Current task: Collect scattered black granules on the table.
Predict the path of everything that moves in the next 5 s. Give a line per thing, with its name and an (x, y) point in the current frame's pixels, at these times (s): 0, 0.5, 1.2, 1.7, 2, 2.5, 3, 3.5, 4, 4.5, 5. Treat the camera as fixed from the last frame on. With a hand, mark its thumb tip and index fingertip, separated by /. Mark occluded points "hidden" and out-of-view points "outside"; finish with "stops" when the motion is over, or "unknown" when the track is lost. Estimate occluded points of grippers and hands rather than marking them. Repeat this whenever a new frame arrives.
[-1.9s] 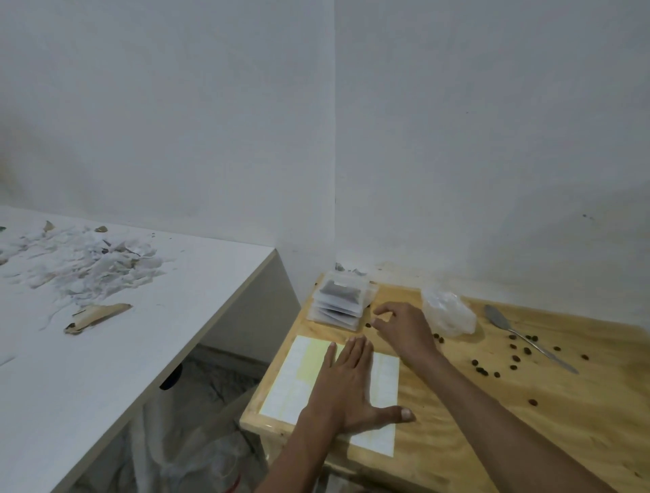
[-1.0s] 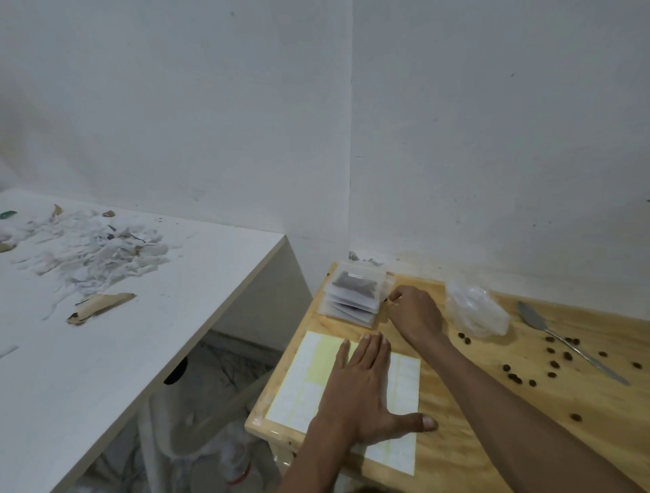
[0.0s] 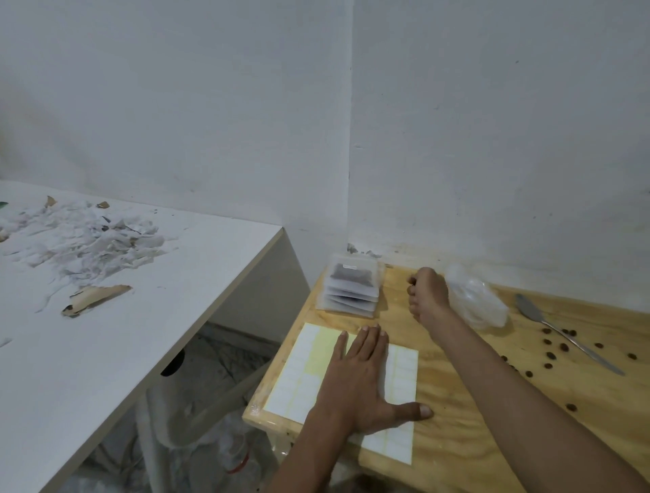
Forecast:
left hand: (429, 406)/(382, 324) (450, 397)/(407, 319) (461, 398)/(418, 325) stops
right hand: (420, 284)/(412, 285) (424, 300)/(430, 310) (446, 293)/(438, 295) (457, 320)/(465, 335) (455, 322)/(461, 319) (479, 310)/(475, 311) (461, 328)/(468, 333) (485, 319)/(494, 323) (503, 350)/(517, 366) (520, 343)/(516, 360) (516, 346)/(534, 370)

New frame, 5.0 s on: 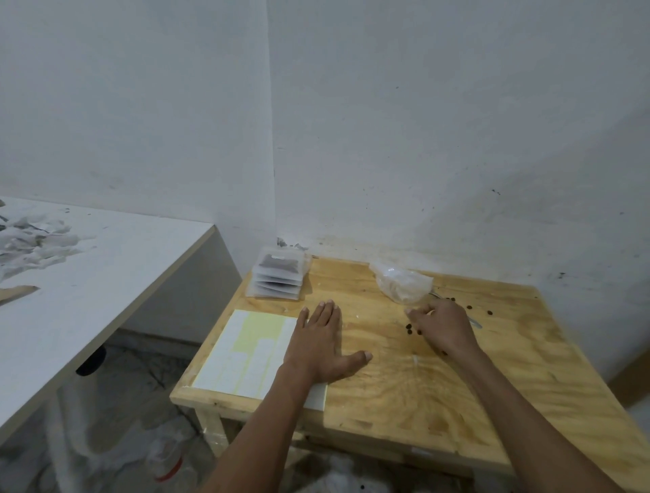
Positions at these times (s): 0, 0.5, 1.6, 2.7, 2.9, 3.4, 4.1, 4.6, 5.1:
handful of black granules: hidden hidden hidden hidden hidden hidden (470, 308) (483, 325) (496, 342)
left hand: (368, 353)/(335, 302) (368, 350)/(335, 301) (368, 351)/(335, 301) (368, 351)/(335, 301) (368, 352)/(336, 301) (368, 351)/(336, 301) (371, 351)/(340, 302) (450, 377)/(410, 313) (450, 377)/(408, 312)
right hand: (409, 311)/(421, 327) (409, 323)/(411, 323) (418, 316)/(421, 325) (433, 308)/(441, 337) (444, 310)/(431, 315) (418, 331)/(423, 334) (464, 311)/(463, 308) (461, 319)/(468, 353) (496, 329)/(504, 329)

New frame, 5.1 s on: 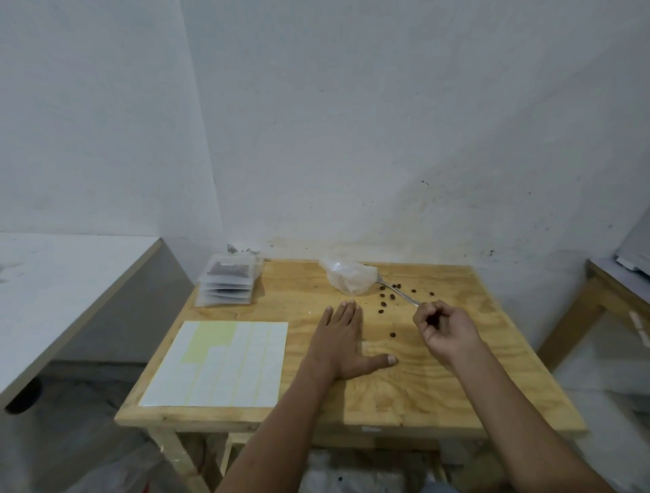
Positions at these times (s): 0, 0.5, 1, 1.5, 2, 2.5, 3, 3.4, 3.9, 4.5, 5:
handful of black granules: (434, 319) hidden hidden hidden hidden hidden hidden hidden (426, 297) hidden hidden
right hand: (433, 307)/(439, 306) (394, 325)/(395, 331) (409, 307)/(399, 310) (387, 288)/(390, 306) (379, 303)/(384, 306) (381, 307)/(388, 305) (407, 294)/(410, 307) (392, 312)/(396, 312) (413, 287)/(415, 288) (392, 280)/(403, 304) (387, 295)/(388, 306)

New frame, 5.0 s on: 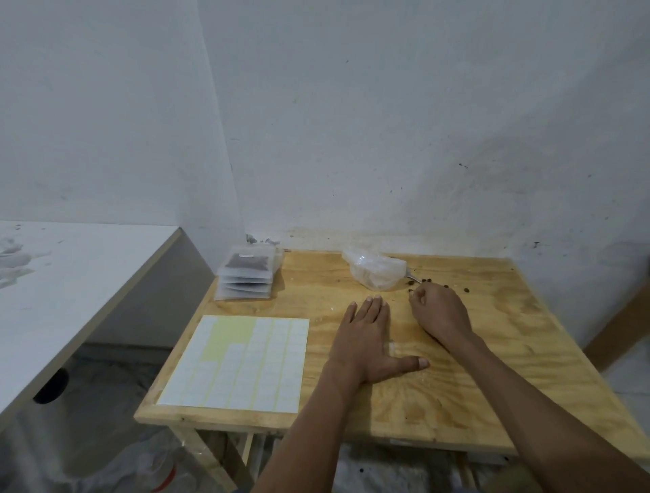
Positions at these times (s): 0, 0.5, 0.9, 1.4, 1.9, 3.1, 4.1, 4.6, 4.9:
left hand: (424, 359)/(384, 298) (424, 359)/(383, 297) (425, 358)/(383, 297) (425, 359)/(383, 297) (424, 358)/(383, 296) (424, 357)/(383, 297) (426, 356)/(384, 296) (422, 341)/(386, 296) (422, 341)/(386, 292)
right hand: (416, 291)/(418, 303) (447, 276)/(444, 281) (421, 287)/(426, 290) (447, 282)/(441, 281) (426, 267)/(431, 299) (421, 268)/(423, 289) (457, 273)/(450, 271) (452, 266)/(444, 280) (433, 277)/(431, 275)

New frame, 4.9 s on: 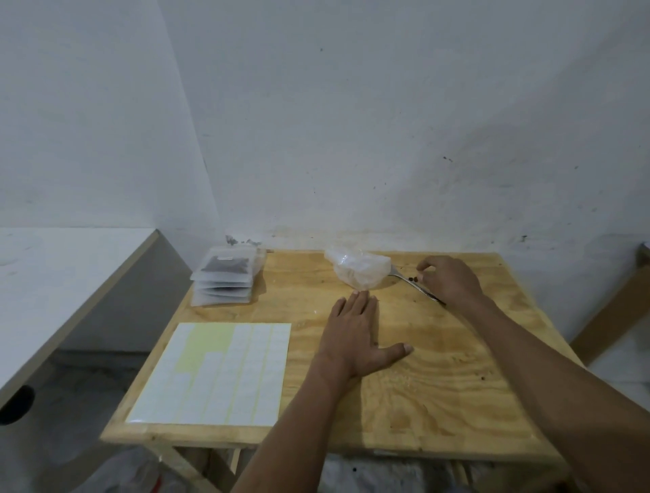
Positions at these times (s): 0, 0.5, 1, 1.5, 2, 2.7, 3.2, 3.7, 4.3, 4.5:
handful of black granules: hidden hidden hidden hidden (467, 274) (482, 276) (494, 277) (485, 280) (475, 283) (470, 271)
left hand: (408, 343)/(371, 292) (409, 343)/(371, 292) (408, 342)/(370, 292) (408, 343)/(371, 292) (409, 341)/(371, 290) (408, 342)/(371, 291) (409, 341)/(371, 291) (408, 342)/(373, 292) (404, 333)/(375, 300) (359, 267)/(339, 256)
right hand: (420, 275)/(418, 273) (436, 263)/(436, 269) (420, 261)/(420, 275) (420, 275)/(418, 280) (459, 256)/(459, 260) (437, 279)/(441, 284) (490, 262)/(487, 264) (455, 282)/(460, 286) (465, 258)/(470, 262) (457, 252)/(461, 251)

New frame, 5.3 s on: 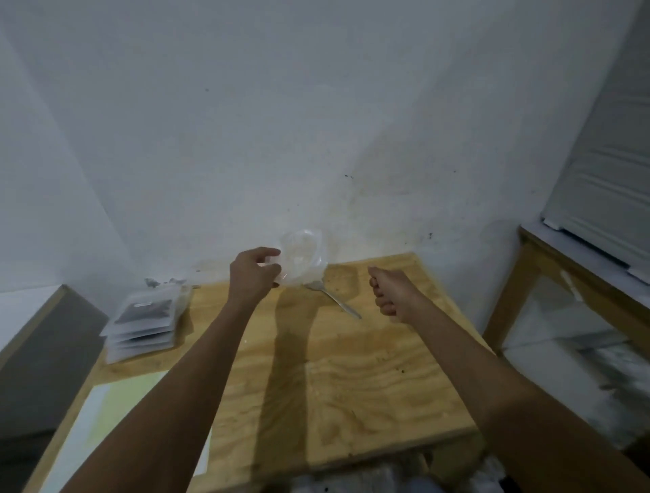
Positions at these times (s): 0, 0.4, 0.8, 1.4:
clear plastic bag: (300, 257) (506, 305) outside outside
left hand: (274, 270)/(276, 255) (470, 312)/(476, 294) (615, 490)/(609, 470) outside
right hand: (372, 267)/(377, 283) (566, 311)/(561, 345) outside outside

